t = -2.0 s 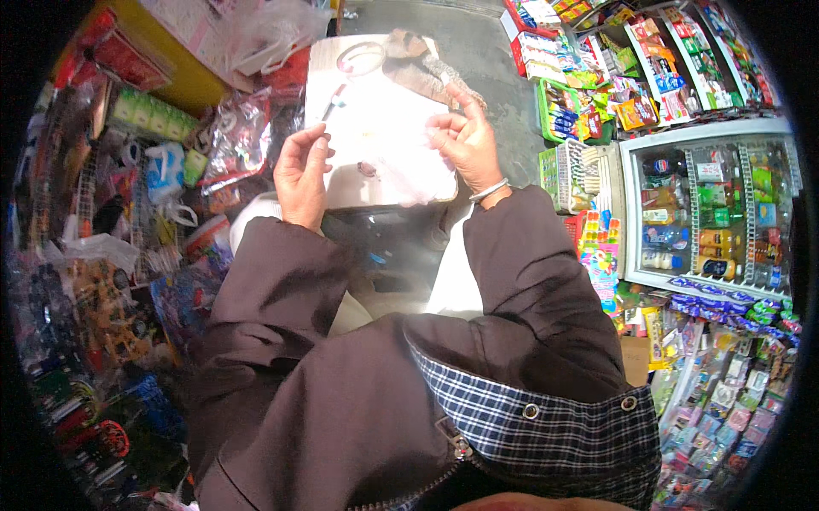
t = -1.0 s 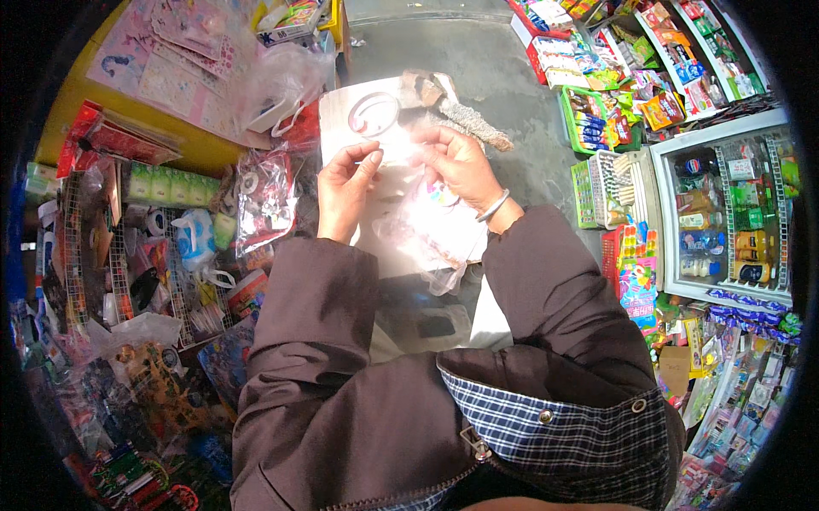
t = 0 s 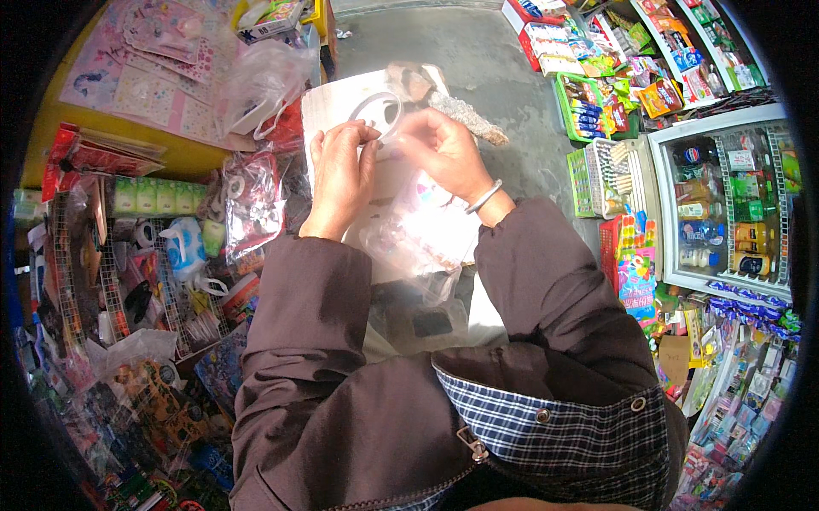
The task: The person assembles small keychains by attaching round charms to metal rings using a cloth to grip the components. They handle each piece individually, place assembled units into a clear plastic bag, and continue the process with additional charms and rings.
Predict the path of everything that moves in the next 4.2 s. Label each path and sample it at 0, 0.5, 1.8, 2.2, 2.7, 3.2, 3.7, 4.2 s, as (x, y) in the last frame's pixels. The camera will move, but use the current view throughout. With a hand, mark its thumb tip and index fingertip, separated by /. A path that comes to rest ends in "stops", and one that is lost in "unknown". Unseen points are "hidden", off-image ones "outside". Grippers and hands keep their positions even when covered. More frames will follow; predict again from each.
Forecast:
large clear tape roll: (377, 118) (374, 141) (368, 155) (348, 148) (222, 192) hidden hidden hidden
left hand: (373, 146)/(372, 137) (398, 156)/(387, 147) (365, 171)/(363, 166) (363, 176)/(354, 167) (231, 197)/(223, 197) (250, 212)/(250, 199) (272, 217)/(262, 207) (265, 207)/(254, 198)
right hand: (401, 139)/(403, 135) (409, 139)/(412, 135) (386, 159)/(389, 154) (392, 162)/(390, 140) (463, 114)/(466, 99) (449, 128)/(461, 96) (448, 129)/(460, 102) (450, 129)/(460, 104)

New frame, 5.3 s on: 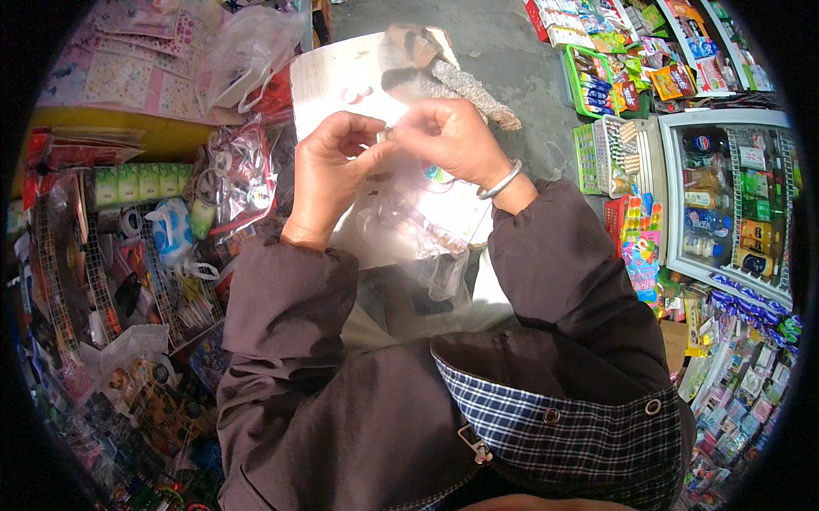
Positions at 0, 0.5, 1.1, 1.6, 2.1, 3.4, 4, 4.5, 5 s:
small white tape roll: (383, 135) (394, 131) (377, 128) (394, 134) (401, 137) hidden hidden hidden hidden
left hand: (392, 149)/(378, 131) (394, 145)/(388, 126) (380, 143)/(378, 123) (392, 149)/(394, 129) (397, 153)/(403, 133) (252, 188)/(250, 183) (254, 164)/(243, 165) (369, 131)/(367, 123) (256, 177)/(250, 171)
right hand: (398, 134)/(397, 136) (412, 131)/(411, 134) (446, 109)/(440, 120) (410, 133)/(407, 135) (412, 140)/(408, 142) (492, 63)/(491, 58) (482, 64)/(483, 58) (469, 73)/(470, 65) (469, 75)/(467, 68)

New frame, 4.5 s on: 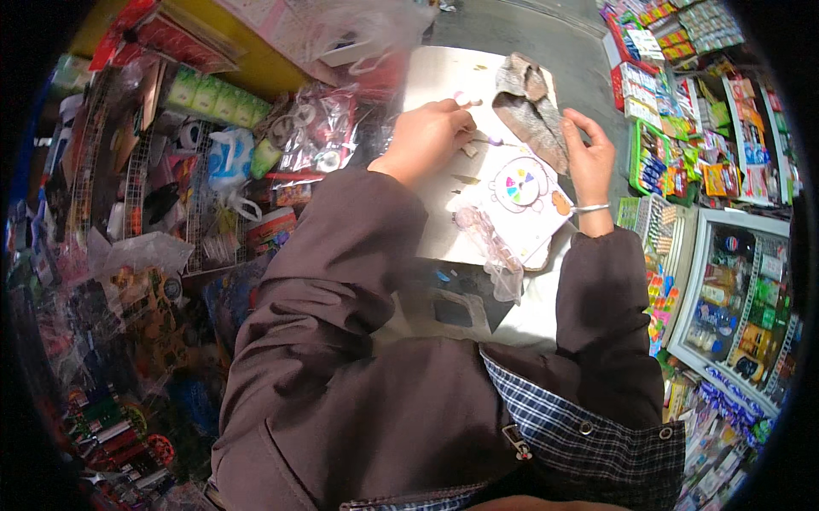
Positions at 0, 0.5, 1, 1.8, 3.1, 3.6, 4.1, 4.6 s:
pink backing card with colour palette: (522, 201) (522, 201) (522, 201) (522, 201) (502, 220) (488, 224) stops
clear plastic blister cover: (489, 247) (489, 247) (489, 247) (489, 247) (465, 179) (459, 189) (453, 227) (445, 223)
left hand: (466, 137)/(466, 129) (330, 140)/(324, 134) (333, 140)/(321, 136) (324, 138)/(312, 133) (425, 150)/(436, 136) (439, 160)/(455, 150) (439, 183)/(454, 176) (419, 182)/(424, 163)
right hand: (565, 120)/(566, 113) (564, 120)/(563, 114) (558, 122)/(558, 116) (570, 138)/(567, 135) (526, 259)/(519, 253) (488, 250)/(479, 252) (483, 253)/(470, 255) (461, 278)/(454, 289)

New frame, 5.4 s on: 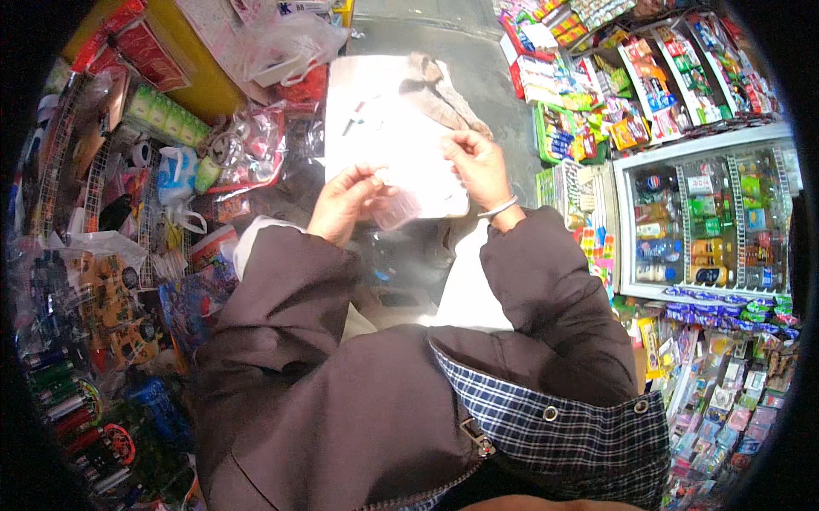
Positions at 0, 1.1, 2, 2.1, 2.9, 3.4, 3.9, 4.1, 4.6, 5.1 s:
grey-brown cloth rag: (440, 97) (528, 125) (538, 240) (533, 237) (461, 279) (495, 276) (491, 282) (505, 268) (485, 288) (471, 247)
left hand: (377, 182)/(383, 170) (383, 154)/(392, 142) (501, 268)/(497, 241) (503, 261)/(492, 249) (388, 180)/(437, 182) (416, 207)/(414, 187) (464, 255)/(463, 240) (463, 252)/(459, 252) (415, 224)/(390, 205) (375, 213)/(346, 180)
right hand: (442, 147)/(442, 140) (565, 130)/(548, 103) (544, 232)/(539, 214) (539, 230)/(532, 212) (498, 276)/(467, 252) (540, 232)/(519, 226) (531, 243)/(507, 220) (521, 248)/(500, 228) (473, 243)/(456, 236) (468, 194)/(449, 194)

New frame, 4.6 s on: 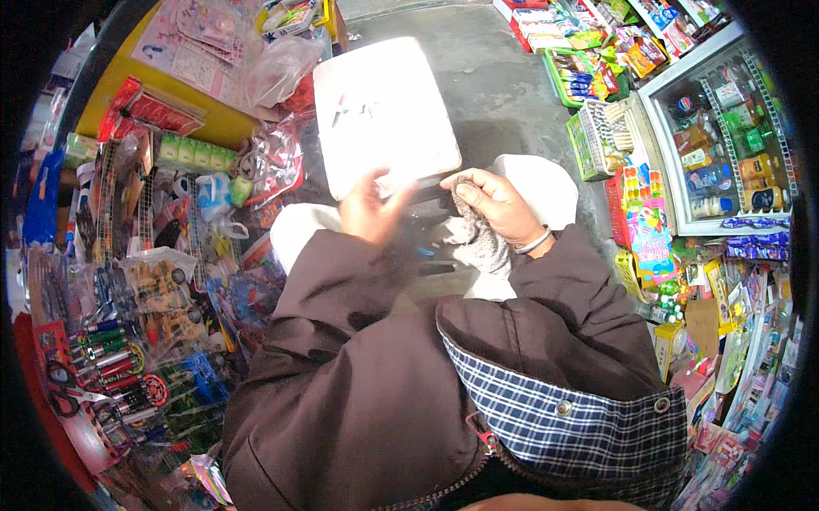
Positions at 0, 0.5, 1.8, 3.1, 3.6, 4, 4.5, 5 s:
grey-brown cloth rag: (479, 233) (469, 199) (461, 205) (448, 234) (472, 270) (454, 296) (461, 297) (446, 302)
left hand: (409, 186)/(387, 176) (380, 187)/(351, 164) (424, 183)/(420, 166) (417, 202)/(419, 179) (449, 237)/(466, 224) (512, 158)/(523, 119) (484, 139)/(502, 109) (489, 142)/(495, 123)
right hand: (460, 190)/(445, 188) (457, 146)/(439, 152) (451, 165)/(444, 154) (435, 177)/(419, 182) (469, 244)/(458, 244) (445, 306)/(434, 297) (450, 303)/(437, 299) (449, 309)/(437, 306)

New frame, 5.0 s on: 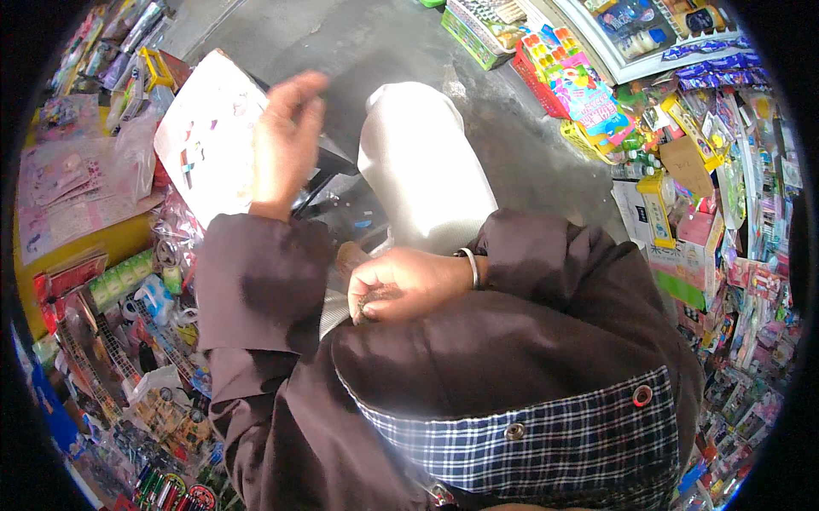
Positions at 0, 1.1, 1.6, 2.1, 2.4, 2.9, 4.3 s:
grey-brown cloth rag: (362, 307) (387, 321) (337, 232) (324, 222) (331, 215) (332, 213) (317, 184)
left hand: (321, 105)/(319, 81) (364, 253)/(370, 246) (269, 209)/(269, 186) (264, 203)/(267, 190) (282, 197)/(288, 192) (286, 194)/(288, 190) (281, 186)/(279, 170)
right hand: (365, 316)/(357, 313) (376, 344)/(368, 337) (290, 185)/(285, 185) (288, 160)/(274, 172) (295, 178)/(294, 173) (303, 177)/(298, 177) (300, 172)/(299, 169)

